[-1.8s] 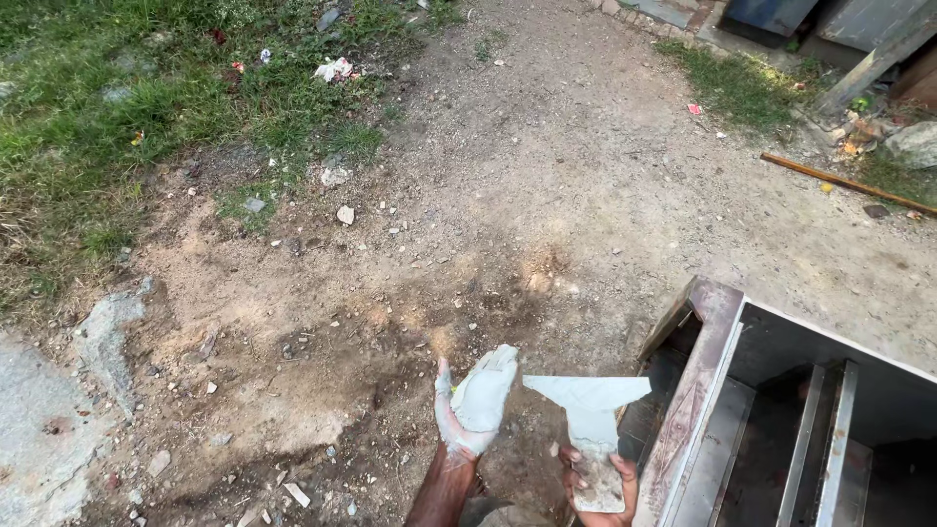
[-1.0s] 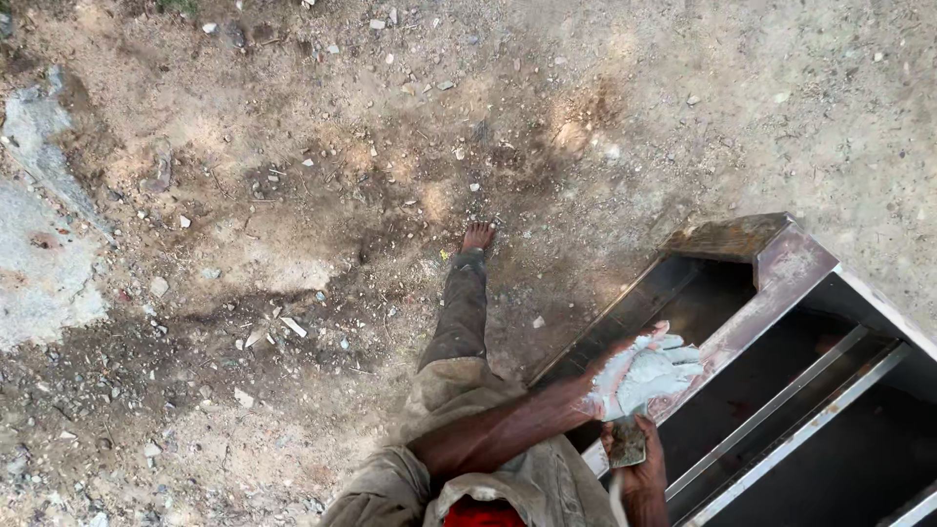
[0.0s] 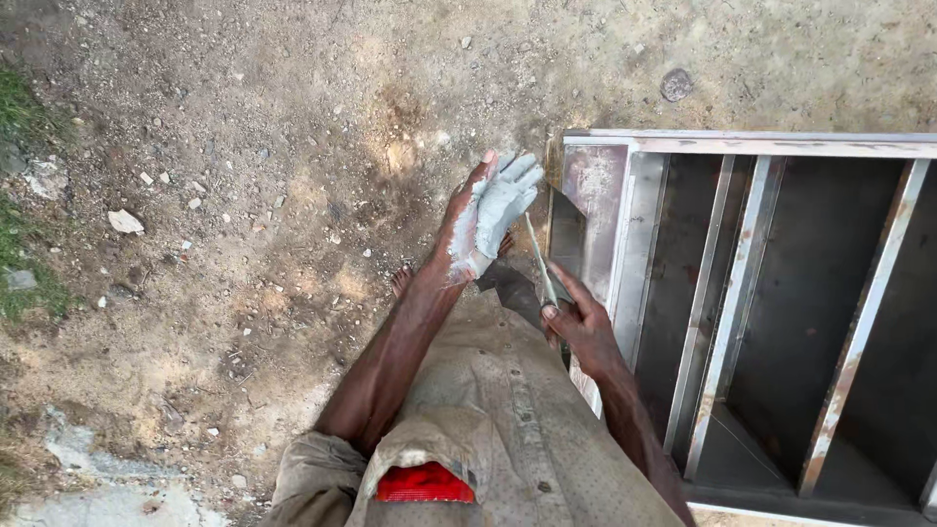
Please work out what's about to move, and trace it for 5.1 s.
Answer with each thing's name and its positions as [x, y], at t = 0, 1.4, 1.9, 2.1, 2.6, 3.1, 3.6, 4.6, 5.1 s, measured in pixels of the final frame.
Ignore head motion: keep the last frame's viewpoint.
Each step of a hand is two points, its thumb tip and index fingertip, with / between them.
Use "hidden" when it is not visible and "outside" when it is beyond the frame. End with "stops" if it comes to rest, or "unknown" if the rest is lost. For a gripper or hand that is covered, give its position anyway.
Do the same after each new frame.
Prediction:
T-shaped putty scraper: [542, 266] [690, 179] [680, 167] [678, 166] [693, 171] [693, 175] [677, 159] stops
lump of pale grey putty: [496, 214] [486, 196] [491, 186] [491, 180] [497, 178] [500, 182] [488, 158] [490, 150] [498, 138]
left hand: [483, 157]/[520, 154] [474, 152]/[499, 169] [477, 146]/[502, 161] [478, 140]/[502, 157] [484, 137]/[507, 154] [485, 140]/[509, 156] [474, 119]/[498, 136] [475, 111]/[500, 130] [483, 101]/[508, 118]
right hand: [545, 304]/[554, 263] [670, 219]/[687, 182] [665, 206]/[678, 173] [661, 205]/[675, 171] [679, 210]/[694, 175] [677, 216]/[693, 182] [663, 197]/[676, 163] [662, 196]/[673, 165] [668, 191]/[679, 161]

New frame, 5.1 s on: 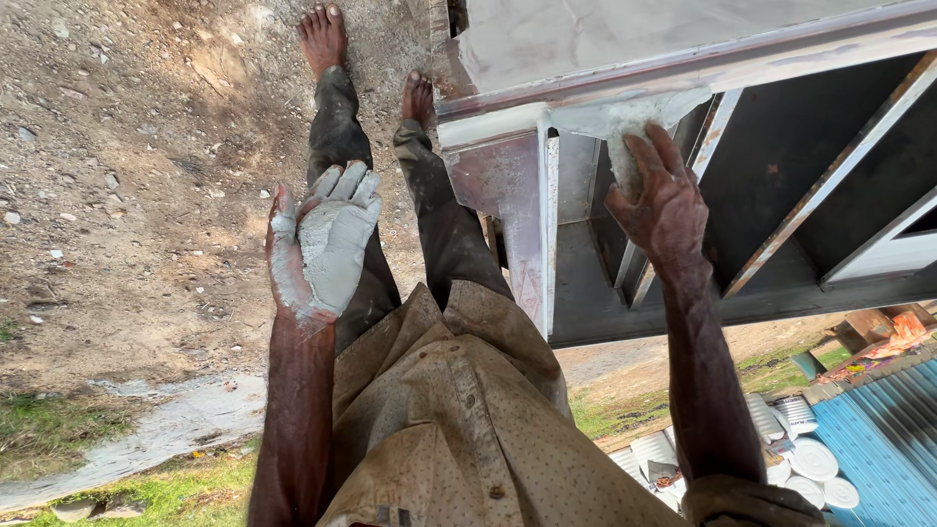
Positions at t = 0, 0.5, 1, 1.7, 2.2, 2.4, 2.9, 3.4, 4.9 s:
T-shaped putty scraper: [631, 124] [627, 114] [630, 167] [541, 256] [518, 272] [612, 181] [619, 132] [633, 135] [529, 259]
lump of pale grey putty: [334, 249] [319, 242] [373, 241] [506, 202] [482, 157] [421, 143] [351, 205] [356, 201] [516, 210]
left hand: [275, 196]/[336, 169] [253, 189]/[319, 164] [325, 185]/[382, 167] [461, 153]/[522, 129] [440, 85]/[517, 88] [352, 78]/[432, 63] [294, 154]/[354, 135] [297, 156]/[360, 134] [468, 161]/[531, 145]
right hand: [616, 196]/[635, 141] [613, 181]/[630, 124] [625, 209]/[640, 158] [547, 318]/[555, 265] [535, 338]/[531, 284] [596, 247]/[617, 197] [600, 196]/[618, 141] [615, 204]/[634, 149] [524, 328]/[546, 270]

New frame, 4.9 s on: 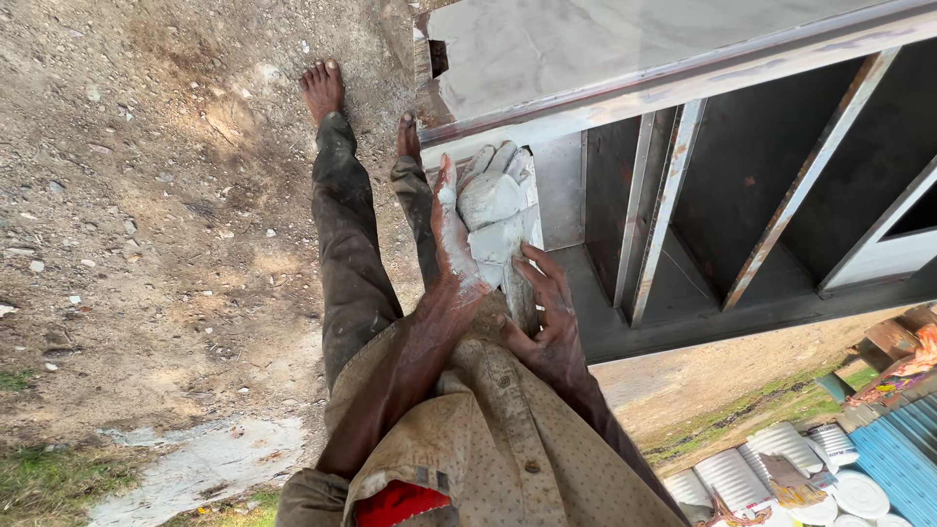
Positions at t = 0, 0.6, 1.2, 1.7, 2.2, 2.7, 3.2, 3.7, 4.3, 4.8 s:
T-shaped putty scraper: [507, 252] [632, 146] [468, 190] [505, 233] [533, 102] [519, 505] [363, 442] [510, 361] [611, 201] [579, 164]
lump of pale grey putty: [489, 202] [346, 225] [299, 246] [349, 280] [424, 203] [364, 311] [309, 411] [448, 255] [373, 250] [317, 236]
left hand: [440, 156]/[498, 141] [273, 190]/[338, 152] [226, 209]/[292, 172] [242, 237]/[351, 188] [405, 184]/[450, 106] [462, 325]/[457, 177] [234, 390]/[371, 324] [488, 212]/[473, 174] [341, 179]/[396, 183] [280, 171]/[337, 173]
right hand: [507, 321]/[523, 261] [665, 207]/[645, 151] [527, 232]/[485, 189] [553, 279]/[497, 259] [501, 120]/[486, 78] [621, 482]/[518, 520] [385, 477]/[391, 479] [520, 430]/[530, 340] [595, 266]/[619, 224] [569, 227]/[579, 180]

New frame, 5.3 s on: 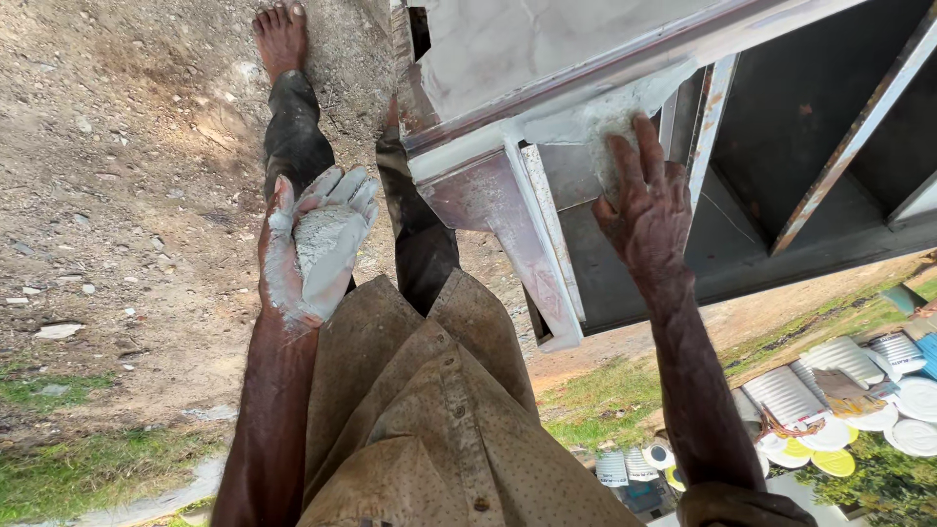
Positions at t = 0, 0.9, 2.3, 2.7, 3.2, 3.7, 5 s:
T-shaped putty scraper: [616, 117] [612, 117] [682, 103] [650, 125] [689, 70] [685, 67] [669, 95]
lump of pale grey putty: [328, 246] [305, 231] [329, 215] [331, 218] [328, 208] [316, 207] [315, 211]
left hand: [274, 187]/[333, 181] [247, 172]/[314, 158] [273, 144]/[336, 142] [280, 150]/[343, 144] [276, 143]/[340, 136] [261, 141]/[326, 132] [257, 148]/[327, 137]
right hand: [609, 205]/[617, 143] [611, 206]/[619, 141] [658, 179]/[686, 127] [640, 180]/[659, 130] [676, 162]/[689, 88] [676, 155]/[687, 82] [658, 186]/[670, 125]

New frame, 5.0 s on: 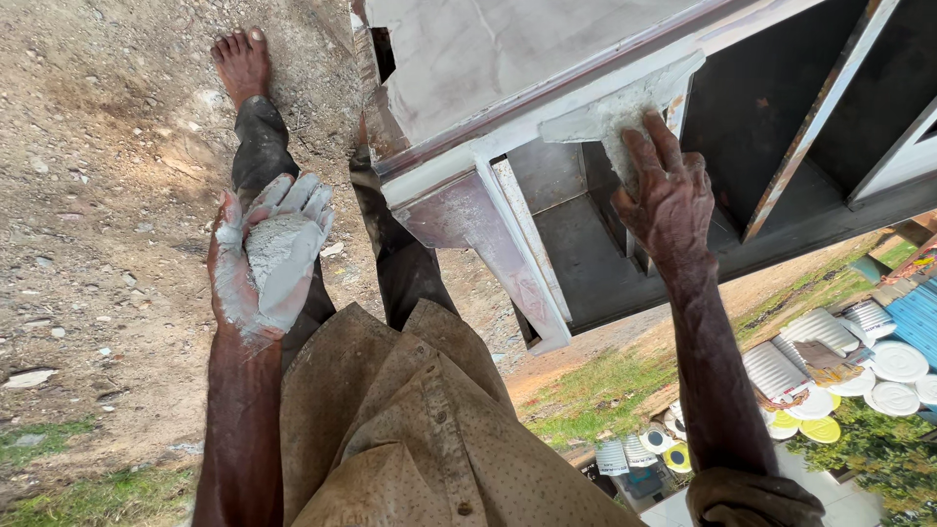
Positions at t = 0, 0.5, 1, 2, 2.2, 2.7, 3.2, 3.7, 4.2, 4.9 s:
T-shaped putty scraper: [628, 114] [704, 89] [715, 97] [712, 54] [710, 54] [742, 74] [706, 52] [718, 191] [518, 268] [641, 94]
lump of pale grey putty: [283, 259] [318, 251] [336, 250] [318, 242] [314, 239] [334, 231] [306, 235] [444, 215] [516, 238] [285, 249]
left hand: [216, 203]/[289, 182] [263, 183]/[327, 170] [285, 187]/[340, 178] [257, 177]/[324, 163] [256, 175]/[321, 162] [279, 167]/[340, 158] [243, 170]/[310, 154] [425, 140]/[470, 137] [471, 199]/[524, 121] [186, 200]/[267, 151]
right hand: [625, 201]/[631, 143] [680, 157]/[709, 111] [684, 160]/[715, 115] [711, 138]/[718, 70] [711, 137]/[718, 69] [720, 162]/[745, 96] [708, 137]/[715, 72] [742, 259]/[714, 199] [524, 342]/[541, 285] [634, 175]/[639, 109]

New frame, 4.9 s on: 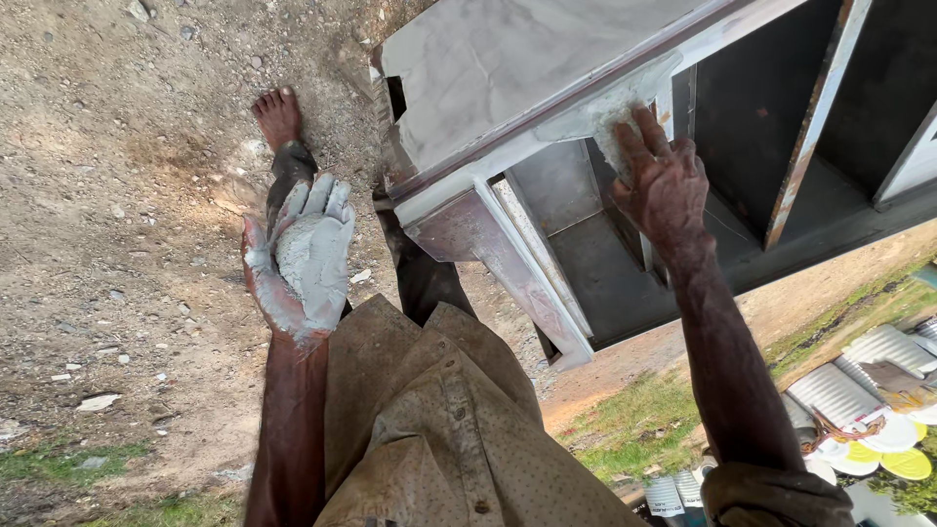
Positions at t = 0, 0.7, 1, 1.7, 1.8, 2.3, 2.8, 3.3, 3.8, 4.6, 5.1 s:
T-shaped putty scraper: [619, 114] [647, 166] [623, 253] [620, 192] [638, 158] [684, 190] [612, 130] outside outside outside [480, 138]
lump of pale grey putty: [313, 261] [357, 234] [424, 264] outside outside hidden outside outside outside outside outside
left hand: [237, 222]/[299, 182] [292, 187]/[354, 155] [385, 180]/[483, 191] unknown
right hand: [622, 186]/[618, 127] [648, 217]/[653, 161] [665, 319]/[617, 267] [567, 301]/[600, 185] [621, 277]/[620, 192] [680, 206]/[651, 181] [632, 51]/[586, 118] outside outside outside [506, 70]/[471, 134]

